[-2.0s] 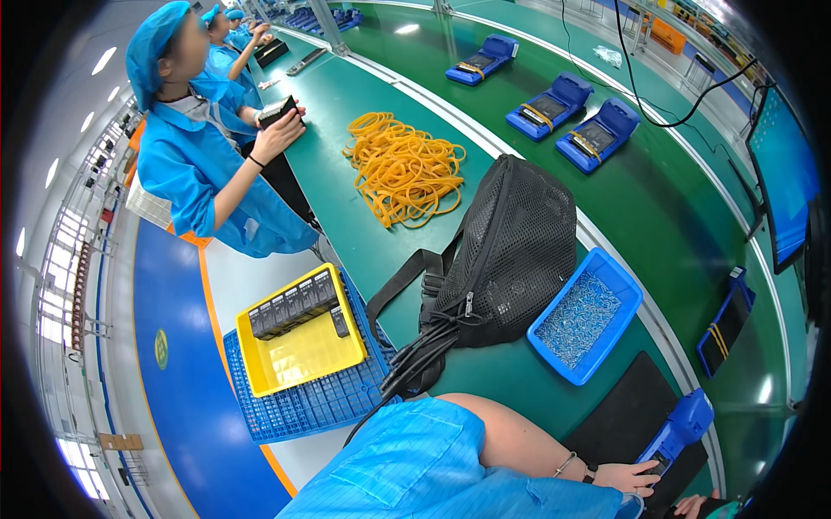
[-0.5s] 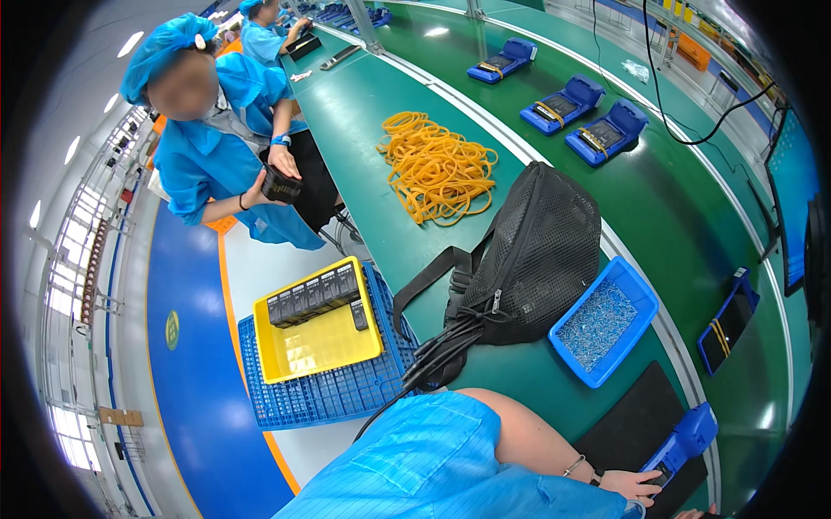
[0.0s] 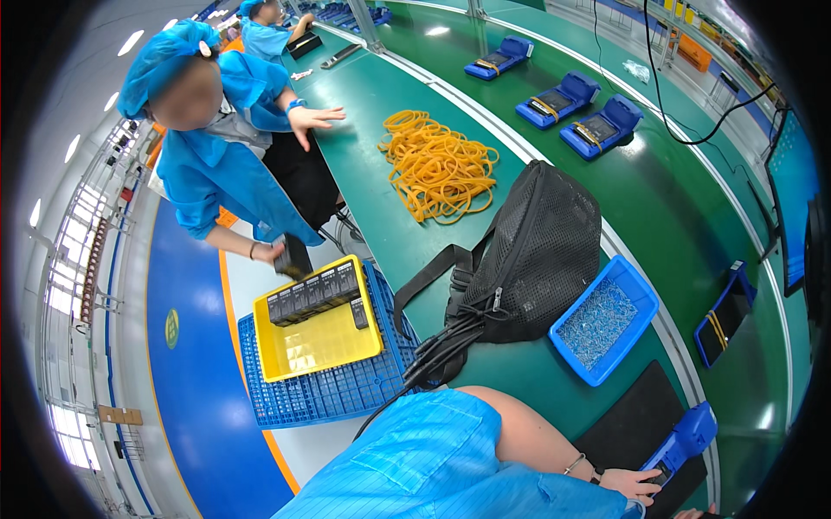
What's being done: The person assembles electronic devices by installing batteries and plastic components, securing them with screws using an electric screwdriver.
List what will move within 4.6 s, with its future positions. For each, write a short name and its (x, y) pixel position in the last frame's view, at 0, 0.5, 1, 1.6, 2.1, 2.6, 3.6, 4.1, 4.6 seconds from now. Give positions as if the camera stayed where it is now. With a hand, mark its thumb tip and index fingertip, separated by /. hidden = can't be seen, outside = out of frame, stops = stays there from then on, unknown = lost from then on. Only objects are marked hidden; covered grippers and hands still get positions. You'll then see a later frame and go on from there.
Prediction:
blue handheld payment terminal: (679, 445) (660, 459) (653, 457) (652, 453) (652, 451) hidden hidden (655, 456) (656, 455)
left hand: (629, 504)/(641, 500) (591, 517)/(639, 500) (579, 507)/(633, 484) (581, 505)/(630, 486) (580, 504)/(627, 489) unknown
right hand: (696, 513)/outside outside unknown

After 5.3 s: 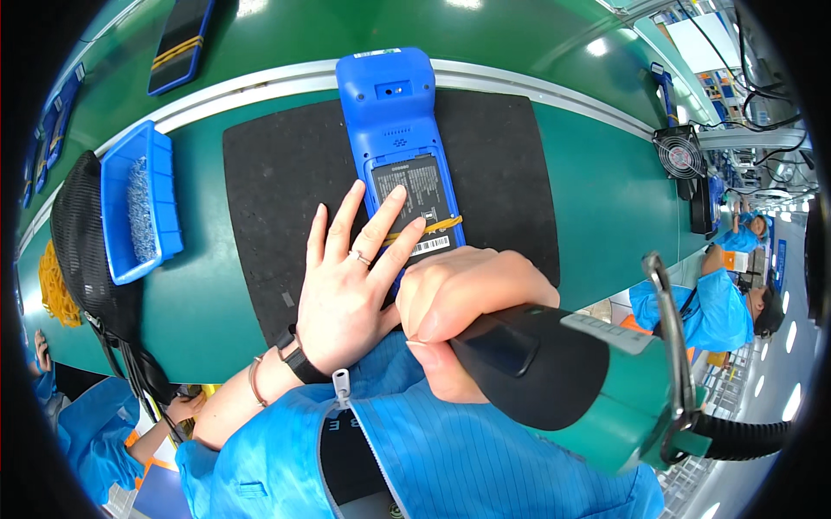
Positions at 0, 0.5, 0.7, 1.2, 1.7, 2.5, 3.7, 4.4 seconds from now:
blue handheld payment terminal: (401, 169) (403, 175) (407, 172) (406, 174) (409, 175) (400, 162) (272, 177) outside
green and black electric screwdriver: (552, 370) (606, 329) (641, 269) (584, 146) (561, 180) (630, 196) hidden hidden
left hand: (406, 289)/(416, 227) (403, 293)/(418, 225) (409, 296)/(412, 225) (402, 302)/(396, 244) (402, 303)/(394, 251) (396, 299)/(391, 240) (370, 147)/(366, 137) (399, 145)/(394, 139)
right hand: (417, 337)/(443, 327) (468, 312)/(502, 284) (524, 255)/(553, 183) (452, 158)/(473, 78) (428, 211)/(442, 128) (456, 188)/(496, 141) (455, 223)/(491, 174) (471, 4)/outside

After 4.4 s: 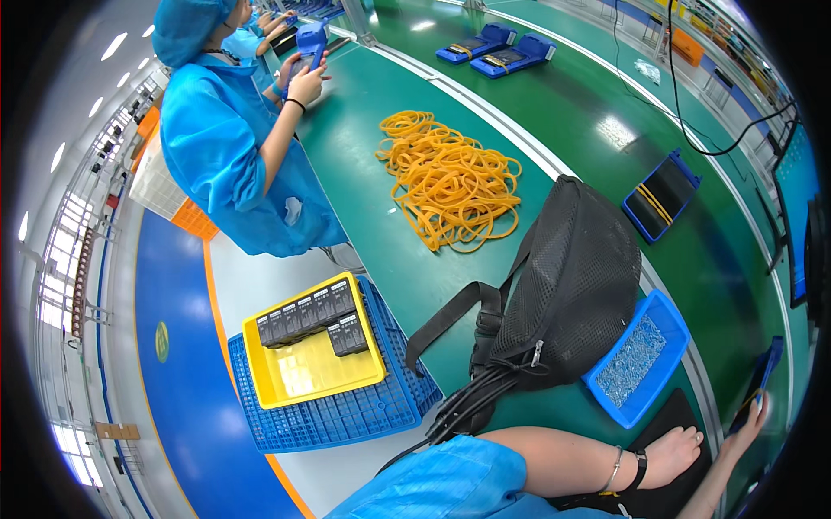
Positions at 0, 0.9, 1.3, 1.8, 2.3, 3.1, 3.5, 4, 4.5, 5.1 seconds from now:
blue handheld payment terminal: (758, 383) (731, 310) stops
left hand: (680, 462)/(681, 455) (682, 466)/(684, 459) (678, 473)/(683, 463) (673, 470)/(679, 460) (674, 469)/(681, 458) (679, 463)/(688, 451) (686, 466)/(695, 454) (691, 463)/(700, 451) stops
right hand: (755, 403)/(763, 391) (753, 339)/(780, 308) (581, 419)/(606, 342) (563, 417)/(574, 345) unknown

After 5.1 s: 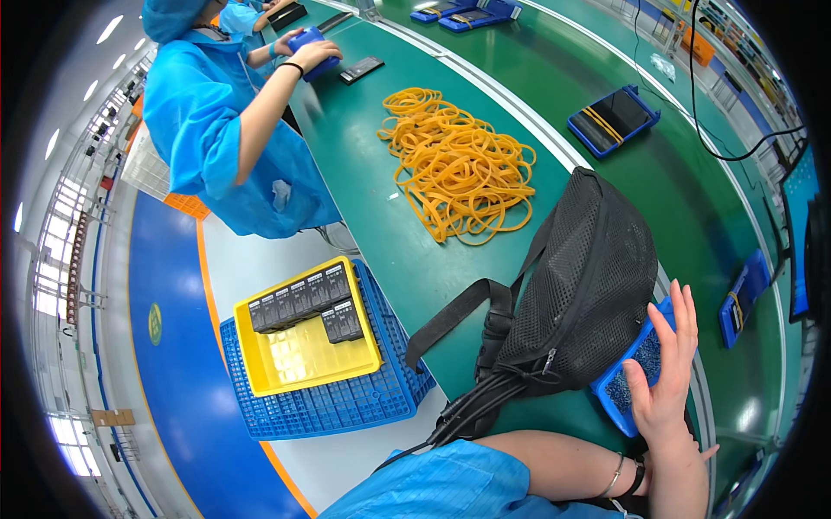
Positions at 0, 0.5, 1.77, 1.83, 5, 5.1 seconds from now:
left hand: (681, 466)/(692, 453) (682, 464)/(693, 450) (691, 451)/(705, 435) (689, 449)/(704, 434) (664, 462)/(688, 444) (662, 456)/(686, 441)
right hand: (625, 360)/(654, 310) (627, 351)/(657, 299) (637, 352)/(661, 308) (646, 362)/(666, 322) unknown

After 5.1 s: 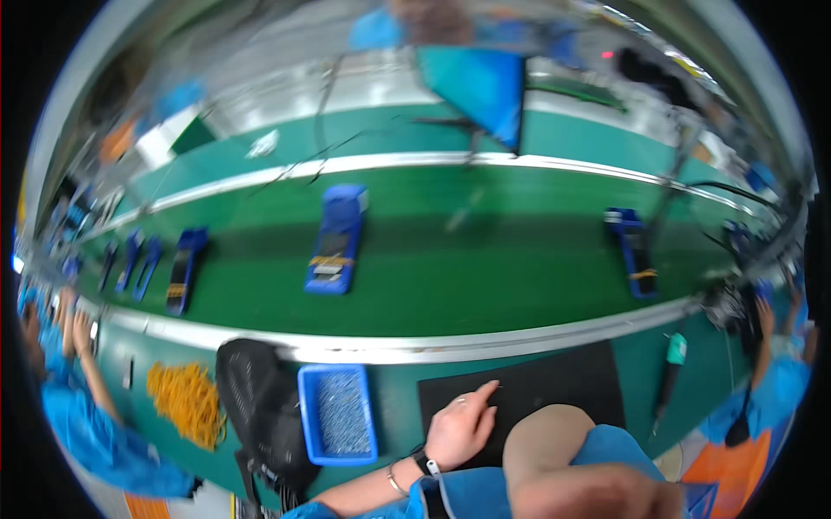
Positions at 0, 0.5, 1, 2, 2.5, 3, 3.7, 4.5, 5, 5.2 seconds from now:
green and black electric screwdriver: (670, 376) (670, 376) (670, 376) (664, 370) (673, 389) (655, 401) (635, 396) (662, 445) (645, 448) (645, 446)
blue handheld payment terminal: (632, 253) (632, 253) (618, 267) (540, 394) stops
left hand: (492, 409)/(496, 381) (486, 398)/(493, 376) (483, 402)/(487, 382) (530, 469)/(547, 432) stops

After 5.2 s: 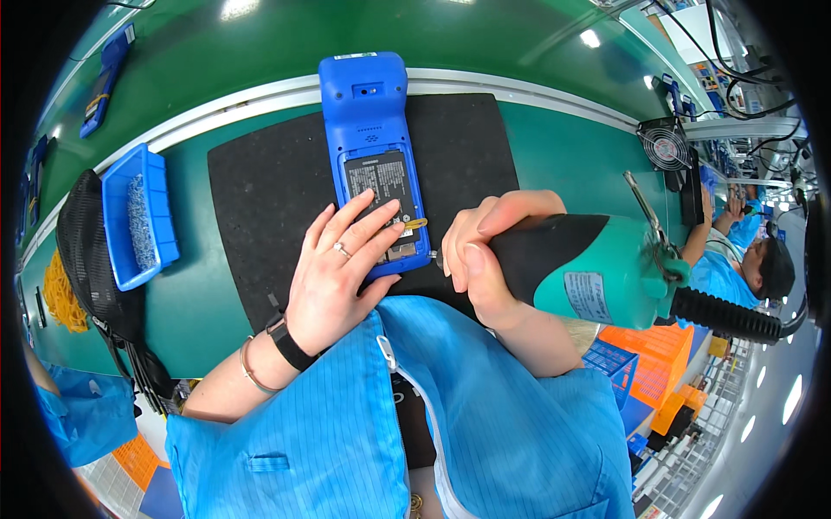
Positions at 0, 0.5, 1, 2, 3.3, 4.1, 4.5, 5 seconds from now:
green and black electric screwdriver: (565, 266) (584, 289) (579, 293) (610, 254) (478, 320) (516, 192) (492, 173) (464, 190)
blue handheld payment terminal: (373, 165) (373, 165) (376, 159) (374, 165) (366, 163) (316, 158) (316, 158) (367, 156)
right hand: (456, 243)/(475, 221) (498, 270)/(539, 220) (466, 290)/(496, 263) (545, 250)/(575, 204) (367, 297)/(379, 274) (421, 198)/(465, 115) (391, 172)/(418, 102) (361, 218)/(392, 147)

